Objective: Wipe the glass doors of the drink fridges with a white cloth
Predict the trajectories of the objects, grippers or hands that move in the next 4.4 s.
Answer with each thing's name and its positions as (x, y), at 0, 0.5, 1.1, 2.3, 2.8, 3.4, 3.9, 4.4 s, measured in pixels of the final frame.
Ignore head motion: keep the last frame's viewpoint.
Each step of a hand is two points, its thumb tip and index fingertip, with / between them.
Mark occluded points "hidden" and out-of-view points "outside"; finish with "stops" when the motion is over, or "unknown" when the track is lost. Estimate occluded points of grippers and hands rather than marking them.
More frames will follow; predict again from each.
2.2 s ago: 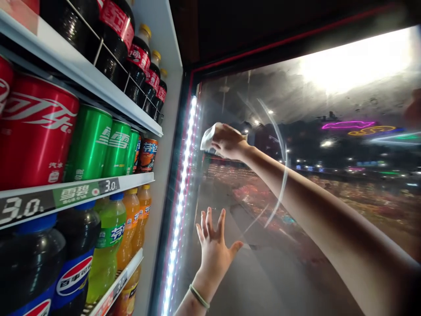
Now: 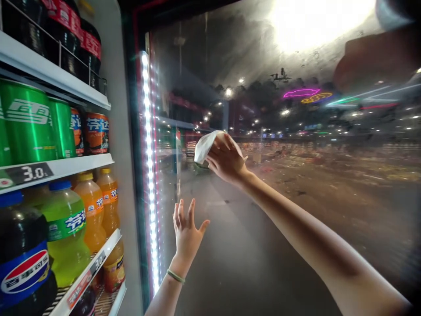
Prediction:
white cloth: (208, 146) (242, 141) (298, 135) outside (394, 188) (391, 213) (384, 207) (374, 184)
left hand: (204, 218)/(194, 202) (210, 200)/(199, 180) (242, 193)/(234, 171) (294, 200)/(290, 176) (297, 204)/(294, 177) (340, 226)/(354, 201) (320, 224)/(323, 199) (289, 221)/(283, 195)
right hand: (210, 159)/(200, 154) (239, 160)/(230, 154) (288, 153)/(276, 145) (416, 158)/(393, 146) (386, 197)/(374, 187) (386, 222)/(372, 210) (374, 215)/(363, 207) (351, 202)/(337, 196)

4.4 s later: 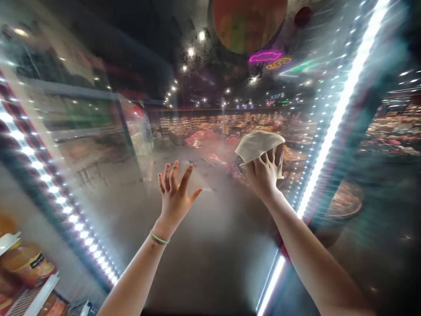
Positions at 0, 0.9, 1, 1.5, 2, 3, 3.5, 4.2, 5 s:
white cloth: (259, 147) (201, 141) (180, 153) (149, 130) (96, 152) (101, 174) (156, 181) (200, 193) (257, 165)
left hand: (200, 188)/(192, 167) (159, 190)/(144, 171) (157, 191)/(140, 172) (140, 195)/(117, 179) (131, 206)/(106, 191) (132, 208)/(108, 203) (137, 210)/(118, 197) (163, 213)/(153, 194) (187, 212)/(182, 193)
right hand: (243, 164)/(238, 160) (191, 161)/(188, 158) (181, 163)/(177, 161) (148, 152)/(140, 148) (102, 160)/(95, 162) (107, 179)/(96, 179) (157, 193)/(150, 190) (197, 204)/(193, 202) (248, 182)/(243, 177)

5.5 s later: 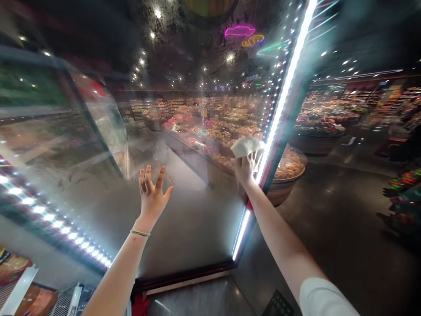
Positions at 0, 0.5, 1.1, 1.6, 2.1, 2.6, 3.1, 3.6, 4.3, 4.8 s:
white cloth: (247, 147) (215, 163) (181, 179) (129, 196) (125, 204) (120, 212) (116, 218) (144, 220) (134, 93) (162, 67)
left hand: (170, 186)/(164, 168) (168, 187)/(163, 171) (148, 202)/(139, 190) (109, 209)/(93, 196) (63, 246)/(58, 231) (57, 269)/(55, 252) (72, 265)/(68, 250) (105, 235)/(100, 222) (99, 112)/(82, 90) (109, 89)/(93, 54)

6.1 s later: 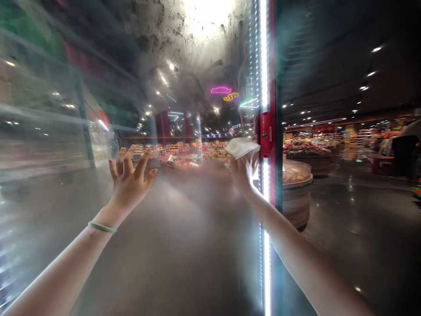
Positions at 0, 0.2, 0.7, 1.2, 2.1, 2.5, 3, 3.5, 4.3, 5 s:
white cloth: (241, 147) (237, 163) (215, 169) (180, 173) (106, 191) (77, 198) (56, 174) (24, 199) (131, 220) (220, 205)
left hand: (155, 170)/(151, 150) (155, 176)/(149, 156) (153, 182)/(149, 163) (138, 192)/(139, 173) (80, 227)/(80, 206) (36, 245)/(38, 222) outside outside (83, 227)/(91, 204) (133, 222)/(127, 195)
right hand: (234, 158)/(229, 151) (228, 174)/(222, 169) (209, 178)/(204, 173) (175, 185)/(170, 183) (113, 197)/(102, 196) (80, 208)/(72, 208) (46, 196)/(39, 186) (23, 220)/(8, 219) (130, 238)/(121, 236) (210, 217)/(206, 211)

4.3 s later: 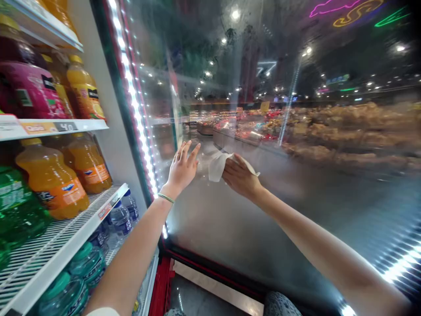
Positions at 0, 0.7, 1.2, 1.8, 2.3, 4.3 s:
white cloth: (222, 165) (321, 175) (394, 195) (251, 213) (293, 226) hidden
left hand: (195, 160)/(199, 145) (224, 167)/(224, 144) (223, 169)/(226, 143) (220, 170)/(221, 144) (241, 207)/(247, 192) (241, 238)/(251, 230)
right hand: (222, 177)/(214, 174) (303, 184)/(296, 177) (369, 205)/(363, 192) (252, 222)/(249, 221) (279, 226)/(276, 223) unknown

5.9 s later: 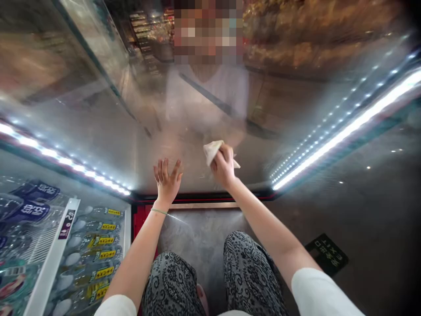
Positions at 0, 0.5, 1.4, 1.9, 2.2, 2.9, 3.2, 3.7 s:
white cloth: (214, 152) (210, 193) (180, 178) (151, 152) (145, 164) (92, 161) (116, 173) (173, 190)
left hand: (181, 174)/(180, 162) (179, 181)/(180, 170) (158, 178)/(157, 165) (149, 180)/(144, 165) (144, 184)/(139, 170) (131, 206)/(126, 192) (141, 208)/(136, 196) (152, 214)/(149, 202)
right hand: (211, 157)/(208, 152) (214, 195)/(207, 197) (193, 181)/(180, 181) (164, 156)/(149, 155) (155, 162)/(141, 162) (109, 159)/(94, 159) (135, 172)/(124, 174) (180, 188)/(172, 192)

